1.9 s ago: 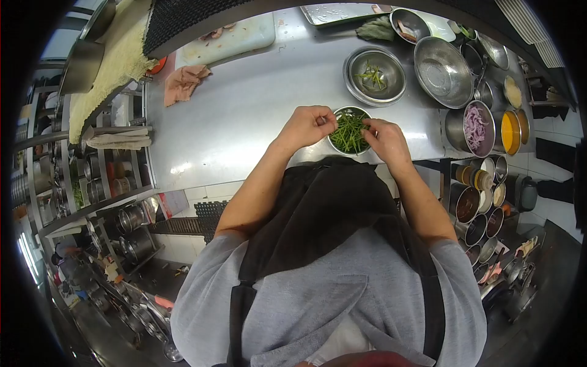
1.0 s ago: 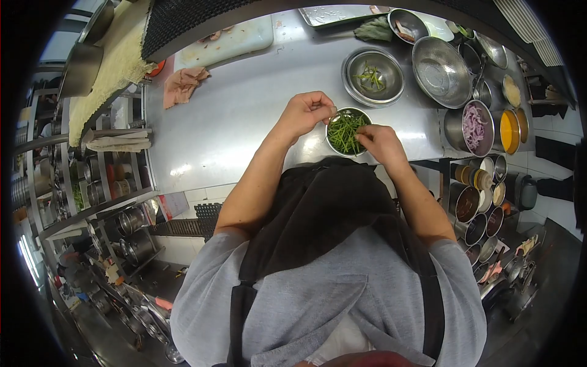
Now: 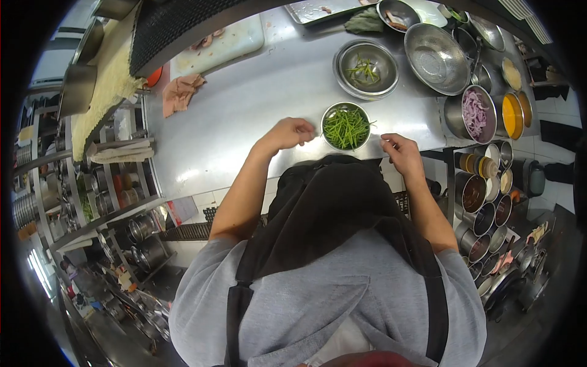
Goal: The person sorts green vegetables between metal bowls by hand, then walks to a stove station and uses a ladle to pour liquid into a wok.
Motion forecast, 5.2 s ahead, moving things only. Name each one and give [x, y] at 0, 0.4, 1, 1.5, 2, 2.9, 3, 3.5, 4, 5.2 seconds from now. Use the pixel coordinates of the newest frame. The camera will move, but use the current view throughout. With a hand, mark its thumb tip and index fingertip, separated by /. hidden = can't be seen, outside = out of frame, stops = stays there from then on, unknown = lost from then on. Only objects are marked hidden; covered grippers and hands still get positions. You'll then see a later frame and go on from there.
left hand: [310, 136]/[309, 131] [312, 132]/[311, 133] [357, 74]/[356, 77] [317, 92]/[313, 88] [333, 135]/[329, 137] [345, 138]/[339, 135] [342, 133]/[337, 130] [340, 128]/[340, 130] [340, 126]/[341, 127] [333, 128]/[331, 123]
right hand: [382, 143]/[383, 138] [368, 133]/[369, 127] [375, 141]/[376, 134] [382, 145]/[383, 139] [340, 136]/[343, 129] [367, 144]/[368, 140] [368, 143]/[368, 139] [368, 133]/[367, 128] [362, 133]/[362, 126] [368, 125]/[365, 127]

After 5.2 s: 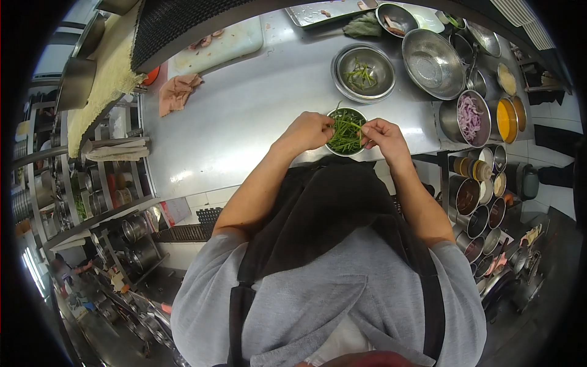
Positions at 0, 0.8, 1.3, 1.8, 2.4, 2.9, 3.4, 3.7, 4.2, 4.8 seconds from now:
short thin green stem: hidden [334, 104] [334, 104] [334, 104] [322, 99] [313, 96] hidden hidden hidden hidden
left hand: [331, 130]/[329, 125] [348, 129]/[349, 129] [338, 128]/[339, 131] [329, 122]/[333, 114] [336, 101]/[337, 97] [306, 93]/[305, 94] [324, 114]/[329, 104] [325, 129]/[327, 118] [326, 123]/[327, 113] [346, 127]/[347, 125]
right hand: [365, 128]/[362, 129] [358, 135]/[355, 129] [358, 132]/[355, 125] [374, 95]/[370, 88] [378, 124]/[378, 120] [365, 132]/[372, 139] [370, 126]/[373, 128] [350, 144]/[354, 143] [354, 131]/[359, 138] [353, 132]/[349, 139]

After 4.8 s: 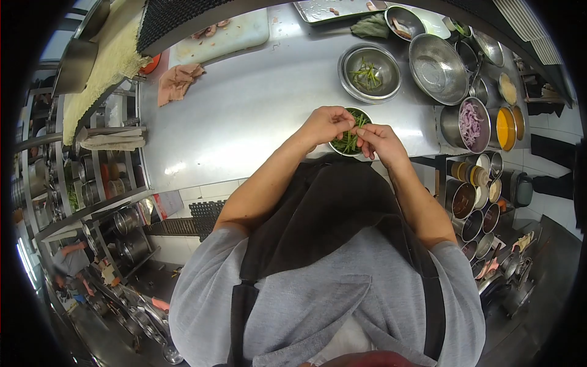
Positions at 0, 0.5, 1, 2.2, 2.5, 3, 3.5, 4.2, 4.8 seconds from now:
thin green vegetable stem: hidden [366, 119] [367, 115] [359, 112] [355, 114] [337, 104] [353, 110] [348, 107] [337, 100]
left hand: [352, 126]/[353, 124] [350, 134]/[350, 127] [357, 133]/[356, 134] [351, 126]/[350, 128] [348, 119]/[347, 122] [335, 108]/[336, 111] [349, 114]/[353, 117] [347, 115]/[348, 118] [332, 100]/[336, 103]
right hand: [358, 131]/[354, 138] [365, 125]/[357, 129] [366, 121]/[358, 125] [357, 130]/[357, 134] [358, 133]/[358, 135] [359, 136]/[360, 138] [350, 136]/[352, 136] [361, 135]/[359, 135] [362, 141]/[364, 136]

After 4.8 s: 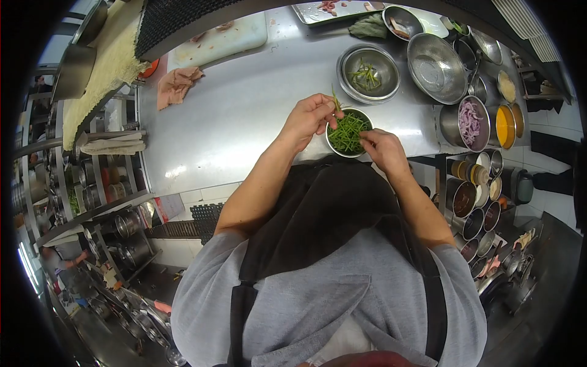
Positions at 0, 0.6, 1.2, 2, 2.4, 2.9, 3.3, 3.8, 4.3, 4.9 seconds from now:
thin green vegetable stem: [336, 102] [331, 99] [334, 105] [322, 99] [340, 114] [341, 120] [349, 114] hidden hidden hidden
left hand: [331, 102]/[336, 105] [314, 95]/[315, 98] [331, 85]/[333, 79] [314, 103]/[314, 101] [331, 123]/[333, 117] [338, 135]/[340, 131] [346, 126]/[346, 123] [341, 124]/[340, 121] [332, 132]/[333, 133] [323, 119]/[324, 118]
right hand: [362, 142]/[364, 137] [371, 126]/[370, 123] [377, 137]/[376, 136] [366, 128]/[365, 128] [348, 115]/[348, 111] [346, 126]/[349, 128] [353, 124]/[353, 125] [349, 123]/[349, 123] [352, 132]/[353, 131] [364, 132]/[363, 132]

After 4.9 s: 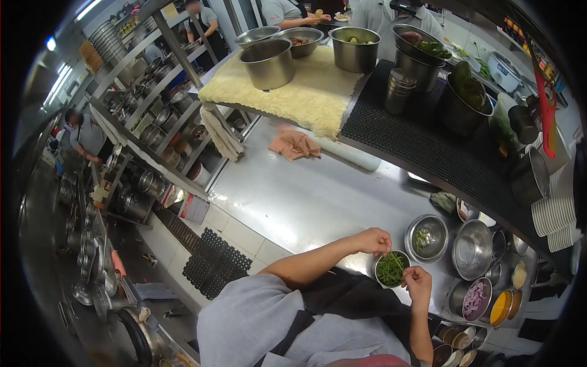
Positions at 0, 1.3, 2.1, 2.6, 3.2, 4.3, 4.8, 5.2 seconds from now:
long green vegetable sprig: [396, 260] [426, 251] [428, 250] [426, 258] [421, 267] hidden hidden hidden
left hand: [387, 252]/[387, 251] [412, 256]/[418, 248] [422, 260]/[422, 259] [423, 238]/[422, 238] [420, 230]/[424, 225] [362, 239]/[362, 235] [408, 252]/[407, 247] [429, 260]/[424, 263]
right hand: [405, 274]/[404, 273] [429, 269]/[427, 267] [430, 264]/[427, 263] [434, 273]/[431, 273] [426, 278]/[424, 277] [428, 246]/[429, 245] [439, 250]/[440, 247] [434, 259]/[437, 254]

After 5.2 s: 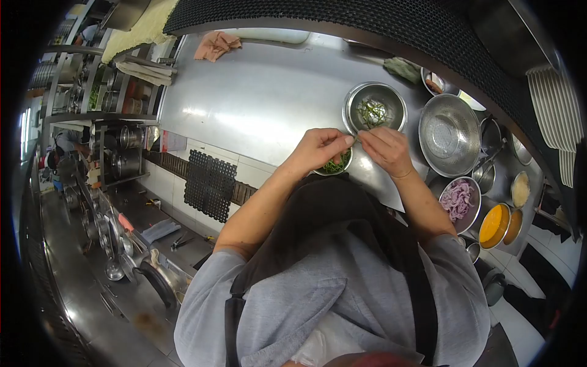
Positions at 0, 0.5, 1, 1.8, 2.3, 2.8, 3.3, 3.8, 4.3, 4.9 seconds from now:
leafy green vegetable sprig: hidden hidden [369, 109] [369, 118] [369, 113] [367, 113] [367, 115] [366, 116] [357, 130] [407, 114]
left hand: [351, 142]/[350, 146] [331, 158]/[329, 158] [315, 145]/[312, 145] [363, 129]/[362, 124] [356, 123]/[357, 121] [361, 123]/[361, 121] [359, 124]/[358, 122] [350, 122]/[349, 119] [350, 135]/[350, 130] [359, 115]/[362, 102]
right hand: [365, 140]/[364, 133] [348, 151]/[345, 144] [376, 115]/[378, 113] [373, 125]/[371, 125] [383, 110]/[383, 110] [365, 119]/[366, 121] [370, 121]/[368, 120] [380, 119]/[387, 120] [363, 139]/[360, 129] [411, 118]/[406, 118]

